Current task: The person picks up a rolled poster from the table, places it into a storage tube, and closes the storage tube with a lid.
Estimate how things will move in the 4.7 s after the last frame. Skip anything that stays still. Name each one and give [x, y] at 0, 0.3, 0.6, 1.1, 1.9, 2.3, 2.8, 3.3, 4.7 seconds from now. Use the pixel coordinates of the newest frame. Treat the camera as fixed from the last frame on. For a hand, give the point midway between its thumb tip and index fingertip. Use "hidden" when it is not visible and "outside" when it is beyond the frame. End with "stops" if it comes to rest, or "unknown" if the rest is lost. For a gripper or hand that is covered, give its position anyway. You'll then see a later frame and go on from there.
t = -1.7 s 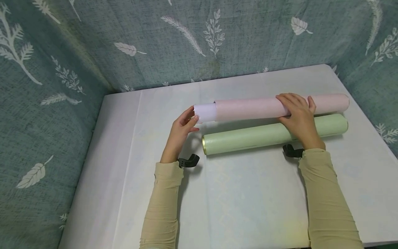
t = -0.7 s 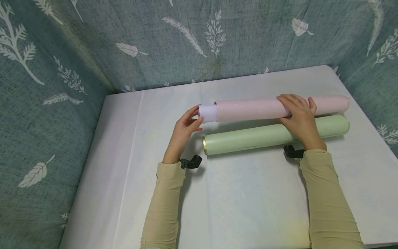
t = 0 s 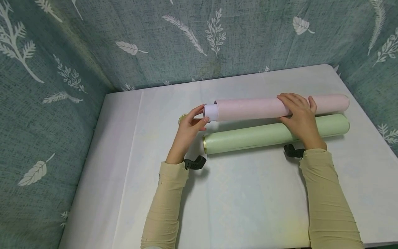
left hand: [201, 112] [204, 112] [206, 113] [208, 113] [213, 115] [214, 115] [212, 115] [204, 114] [185, 131]

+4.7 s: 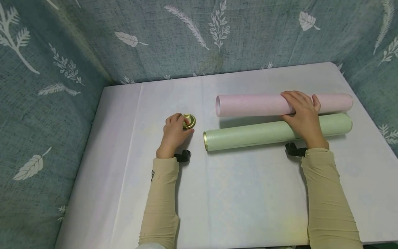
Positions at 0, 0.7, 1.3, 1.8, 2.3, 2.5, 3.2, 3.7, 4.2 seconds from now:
gold metal lid: [188, 121] [185, 122] [181, 121] [180, 123] [181, 118] [186, 117] [204, 112] [211, 110] [214, 111]
left hand: [185, 127] [183, 123] [179, 120] [177, 125] [180, 122] [184, 119] [201, 118] [207, 117] [209, 119]

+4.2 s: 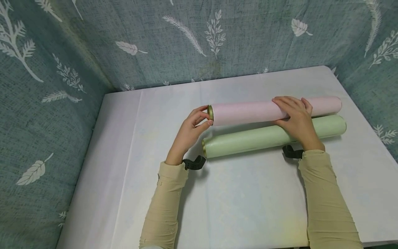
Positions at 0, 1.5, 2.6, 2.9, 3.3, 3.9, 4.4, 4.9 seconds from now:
pink storage tube: [276, 110] [273, 111] [262, 111] [262, 112] [263, 112] [262, 112] [262, 113] hidden
gold metal lid: [210, 114] [209, 119] [197, 120] [196, 120] [197, 121] [193, 123] [195, 122] hidden
left hand: [207, 122] [207, 129] [197, 127] [195, 127] [195, 126] [188, 123] [193, 122] unknown
right hand: [267, 112] [264, 112] [263, 111] [262, 112] [263, 111] [276, 101] [266, 110] unknown

